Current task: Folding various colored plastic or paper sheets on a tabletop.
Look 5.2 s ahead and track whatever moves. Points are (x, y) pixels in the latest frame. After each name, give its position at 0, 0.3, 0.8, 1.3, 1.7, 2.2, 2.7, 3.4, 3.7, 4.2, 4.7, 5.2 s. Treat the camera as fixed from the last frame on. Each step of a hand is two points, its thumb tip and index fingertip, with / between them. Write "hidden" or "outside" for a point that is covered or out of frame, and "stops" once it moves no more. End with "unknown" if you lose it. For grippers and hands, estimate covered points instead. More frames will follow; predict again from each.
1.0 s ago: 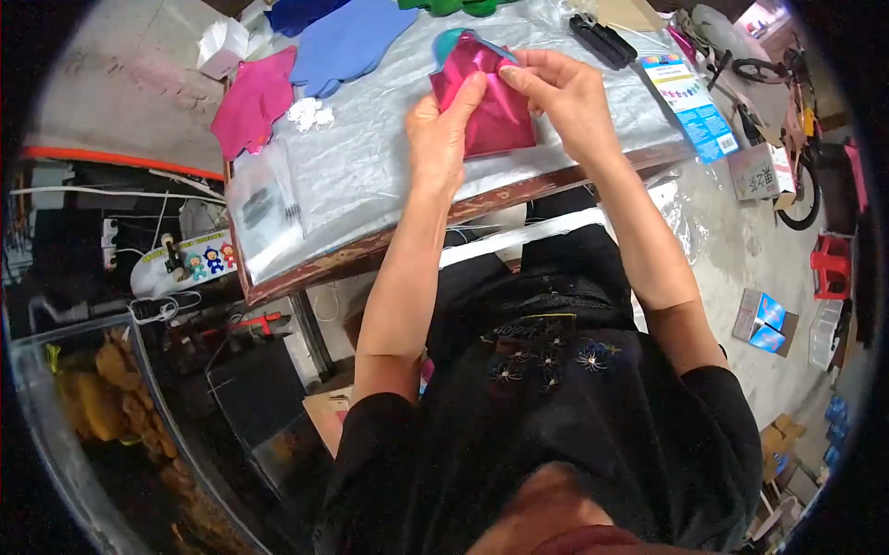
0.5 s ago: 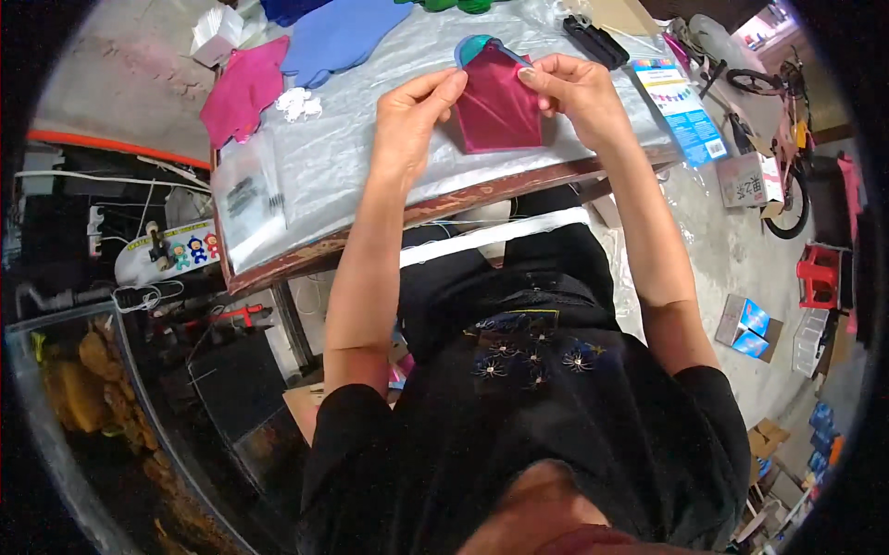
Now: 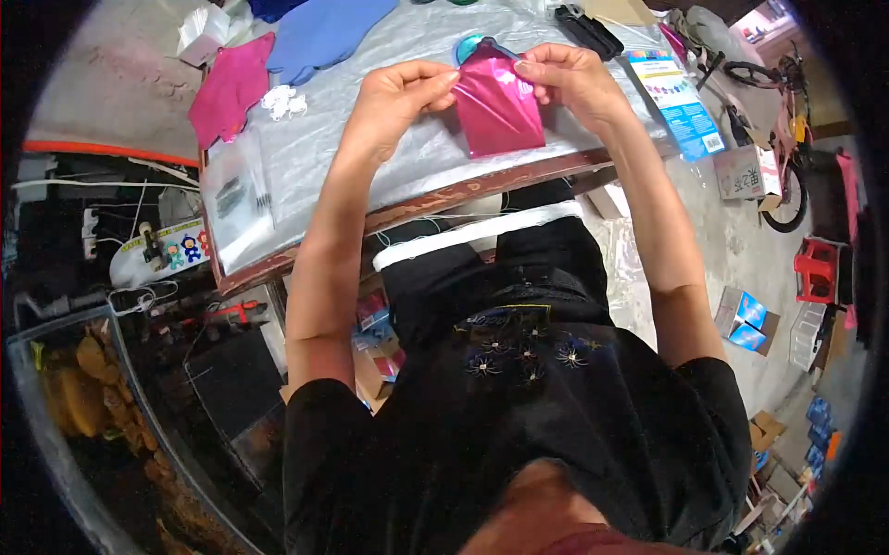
clear plastic bag of magenta and colored sheets: (497, 103) (498, 104) (490, 105) (494, 106) (481, 108) (482, 106) (484, 111) (484, 104) (477, 106) (478, 107) (477, 106) (498, 61)
left hand: (451, 76)/(456, 75) (451, 77)/(456, 78) (446, 77)/(451, 79) (451, 80)/(454, 81) (440, 82)/(442, 82) (435, 90)/(435, 84) (430, 107)/(436, 96) (473, 132)/(430, 108) (469, 131)/(439, 99) (457, 86)/(432, 76) (461, 89)/(442, 100) (433, 42)/(442, 52)
right hand: (518, 65)/(517, 68) (520, 65)/(518, 71) (517, 73)/(514, 74) (517, 74)/(516, 75) (498, 68)/(502, 71) (492, 70)/(498, 69) (511, 80)/(496, 69) (512, 80)/(485, 60) (499, 112)/(472, 90) (504, 122)/(474, 98) (504, 128)/(478, 103) (501, 83)/(500, 57)

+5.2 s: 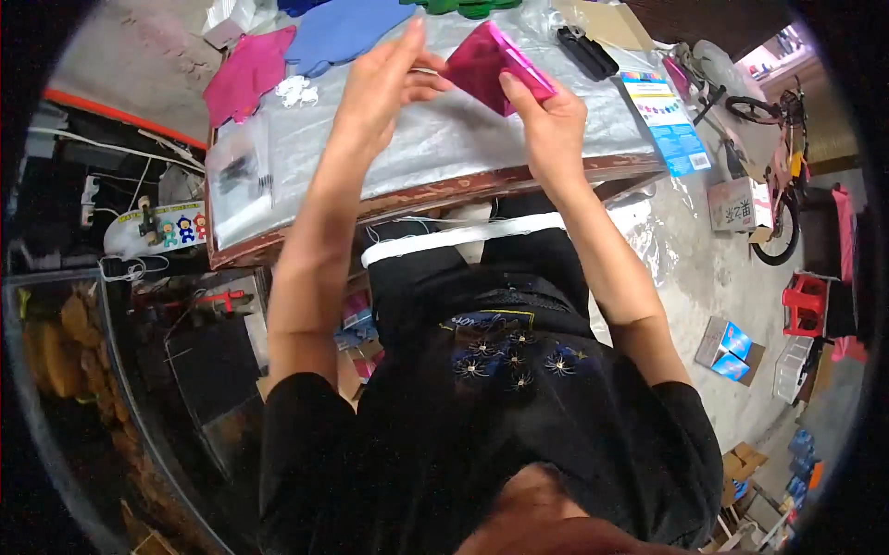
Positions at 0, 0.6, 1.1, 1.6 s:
clear plastic bag of magenta and colored sheets: (496, 69) (469, 97) (465, 107) (482, 109)
left hand: (438, 46)/(446, 58) (445, 74)/(466, 67) (446, 78)/(466, 76) (468, 77)/(473, 75)
right hand: (497, 90)/(498, 67) (506, 88)/(501, 81) (501, 82)/(496, 79) (514, 77)/(505, 69)

